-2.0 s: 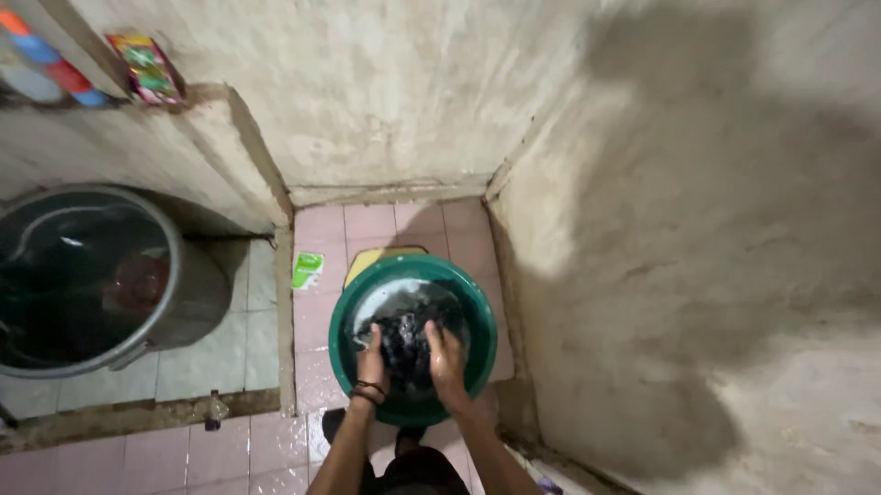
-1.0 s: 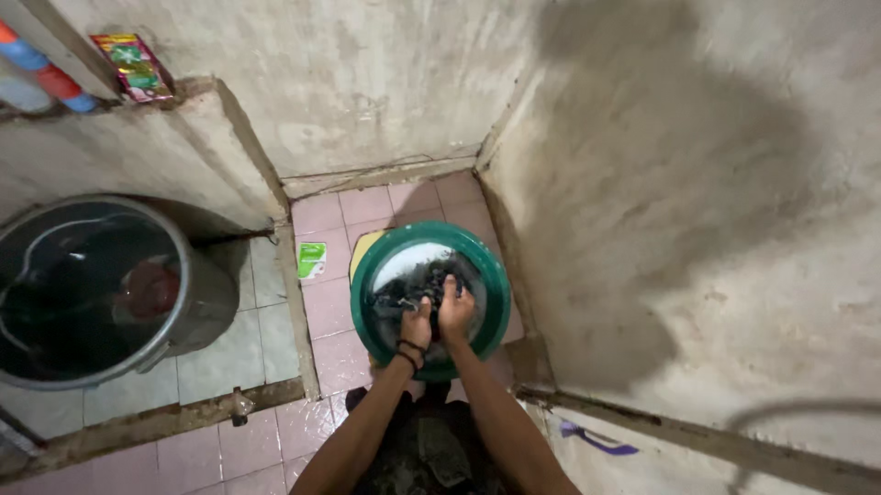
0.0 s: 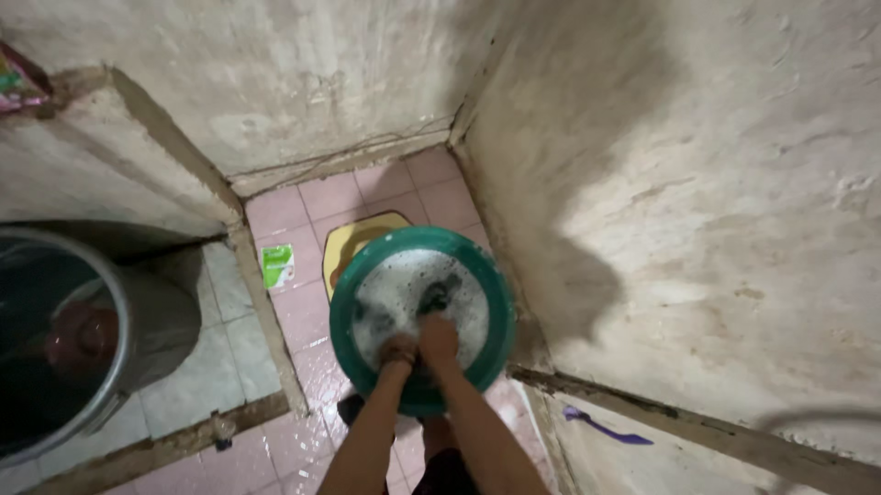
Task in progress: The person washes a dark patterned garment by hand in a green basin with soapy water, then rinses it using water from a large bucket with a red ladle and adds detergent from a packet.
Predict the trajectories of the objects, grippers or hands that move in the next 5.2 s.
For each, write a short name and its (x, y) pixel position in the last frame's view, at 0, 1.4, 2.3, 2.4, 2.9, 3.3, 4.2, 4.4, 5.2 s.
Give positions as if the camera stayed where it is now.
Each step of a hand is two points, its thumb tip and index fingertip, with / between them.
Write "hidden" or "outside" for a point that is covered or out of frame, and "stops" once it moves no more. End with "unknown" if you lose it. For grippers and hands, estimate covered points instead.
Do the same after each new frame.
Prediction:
dark patterned garment: (428, 305) (422, 324) (425, 319) (425, 316) (428, 329) (431, 321) (425, 320) (425, 321) (417, 329)
left hand: (411, 329)/(403, 337) (410, 350)/(415, 341) (427, 326)/(420, 349) (428, 321)/(422, 345) (392, 315)/(389, 331) (415, 333)/(411, 323) (414, 329)/(424, 355) (419, 356)/(423, 342) (408, 360)/(370, 327)
right hand: (420, 319)/(430, 326) (436, 322)/(433, 316) (432, 310)/(446, 311) (436, 319)/(457, 323) (453, 308)/(459, 311) (428, 342)/(443, 322) (429, 331)/(433, 324) (438, 323)/(432, 318) (436, 354)/(444, 316)

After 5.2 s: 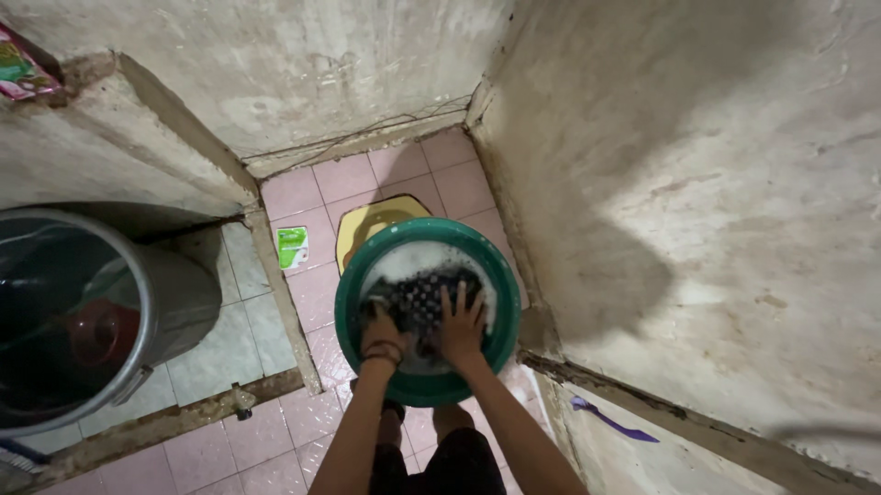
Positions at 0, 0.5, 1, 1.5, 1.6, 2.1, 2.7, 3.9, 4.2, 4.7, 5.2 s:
dark patterned garment: (420, 302) (423, 312) (418, 296) (422, 295) (421, 301) (421, 298) (421, 299) (416, 299) (414, 280) (413, 271) (411, 279)
left hand: (410, 333)/(372, 299) (409, 310)/(392, 307) (416, 317)/(419, 313) (421, 320)/(435, 329) (420, 306)/(429, 328) (417, 326)/(433, 329) (406, 309)/(422, 330) (394, 296)/(414, 297) (389, 270)/(413, 285) (413, 274)/(422, 281) (393, 276)/(415, 287)
right hand: (437, 328)/(446, 290) (446, 319)/(483, 292) (429, 319)/(438, 303) (436, 305)/(435, 301) (428, 328)/(426, 315) (431, 316)/(427, 311) (425, 334)/(418, 324) (422, 311)/(426, 303) (413, 305)/(416, 292) (431, 270)/(428, 267) (417, 303)/(413, 289)

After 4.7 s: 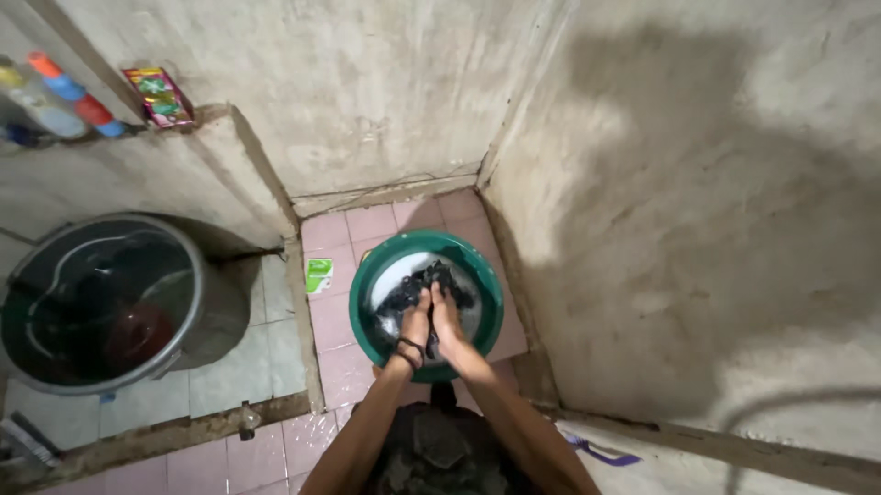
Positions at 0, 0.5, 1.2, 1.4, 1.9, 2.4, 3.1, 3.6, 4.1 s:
dark patterned garment: (424, 290) (422, 295) (426, 314) (422, 315) (424, 308) (416, 308) (436, 312) (421, 318) (428, 314)
left hand: (423, 291)/(431, 302) (407, 291)/(425, 306) (395, 297)/(390, 304) (394, 297)/(382, 305) (400, 300)/(380, 305) (388, 298)/(381, 307) (425, 288)/(430, 288) (417, 286)/(417, 280) (413, 320)/(403, 314)
right hand: (439, 287)/(437, 290) (425, 310)/(423, 305) (461, 294)/(460, 296) (451, 297)/(469, 288) (451, 295)/(464, 294) (442, 309)/(453, 294) (445, 302)/(405, 267) (427, 303)/(431, 284) (437, 305)/(440, 289)

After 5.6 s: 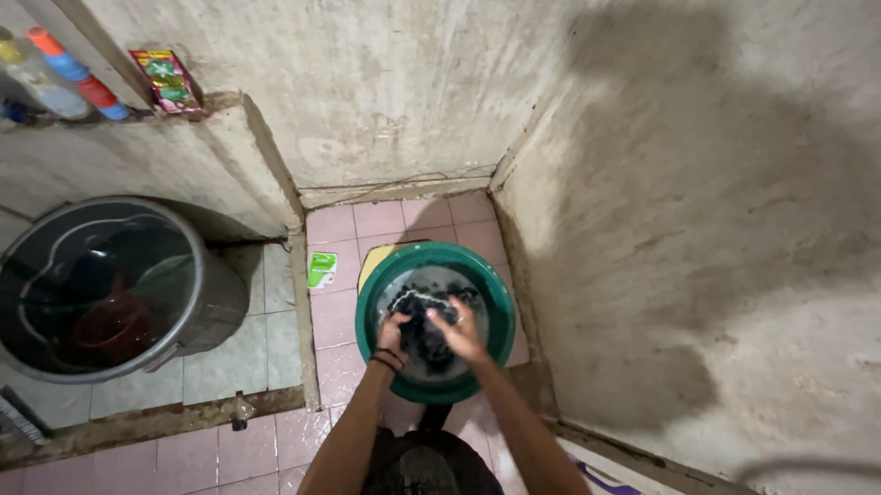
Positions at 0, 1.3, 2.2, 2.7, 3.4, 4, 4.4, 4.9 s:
dark patterned garment: (425, 325) (433, 316) (433, 327) (430, 329) (427, 329) (443, 311) (428, 308) (432, 311)
left hand: (407, 315)/(413, 307) (429, 317)/(437, 328) (407, 315)/(396, 312) (416, 335)/(399, 314) (441, 371)/(414, 326) (427, 325)/(415, 304) (426, 334)/(391, 302) (407, 330)/(396, 305)
right hand: (428, 312)/(435, 303) (431, 319)/(431, 331) (449, 316)/(462, 305) (443, 323)/(459, 325) (431, 319)/(431, 315) (451, 284)/(452, 275) (436, 332)/(457, 302) (442, 312)/(447, 315)

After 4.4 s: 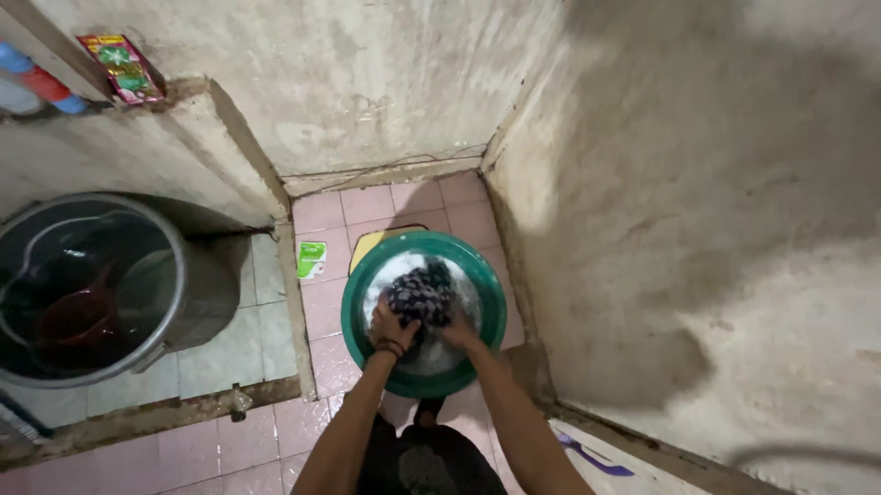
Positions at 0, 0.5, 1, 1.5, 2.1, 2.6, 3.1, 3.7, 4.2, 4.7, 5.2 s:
left hand: (419, 324)/(382, 292) (399, 320)/(388, 295) (414, 300)/(435, 302) (408, 301)/(385, 297) (402, 301)/(410, 304) (387, 298)/(403, 294) (417, 309)/(436, 321) (422, 318)/(435, 317) (410, 302)/(423, 325) (426, 336)/(429, 335) (415, 314)/(426, 334)
right hand: (429, 322)/(449, 290) (433, 302)/(439, 305) (440, 298)/(440, 284) (427, 309)/(435, 301) (423, 324)/(433, 313) (445, 315)/(453, 305) (430, 321)/(433, 320) (441, 310)/(441, 298) (424, 336)/(425, 323) (444, 319)/(438, 312) (429, 339)/(430, 323)

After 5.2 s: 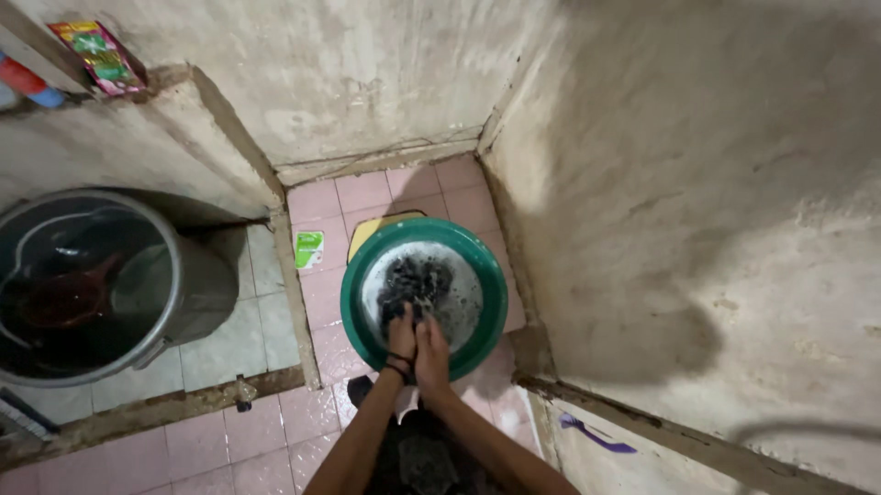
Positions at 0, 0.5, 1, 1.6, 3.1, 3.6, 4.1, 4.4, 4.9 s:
dark patterned garment: (413, 289) (414, 294) (415, 290) (416, 292) (414, 291) (415, 294) (421, 292) (424, 273) (442, 262)
left hand: (411, 300)/(423, 319) (420, 320)/(428, 324) (414, 298)/(419, 320) (422, 316)/(429, 327) (381, 289)/(384, 285) (405, 307)/(402, 272) (402, 303)/(395, 287) (424, 301)/(426, 253) (446, 273)/(444, 246)
right hand: (425, 323)/(427, 308) (438, 294)/(435, 286) (430, 311)/(431, 300) (441, 305)/(432, 299) (432, 257)/(435, 254) (425, 288)/(429, 273) (424, 285)/(433, 262) (422, 274)/(427, 240) (446, 248)/(452, 214)

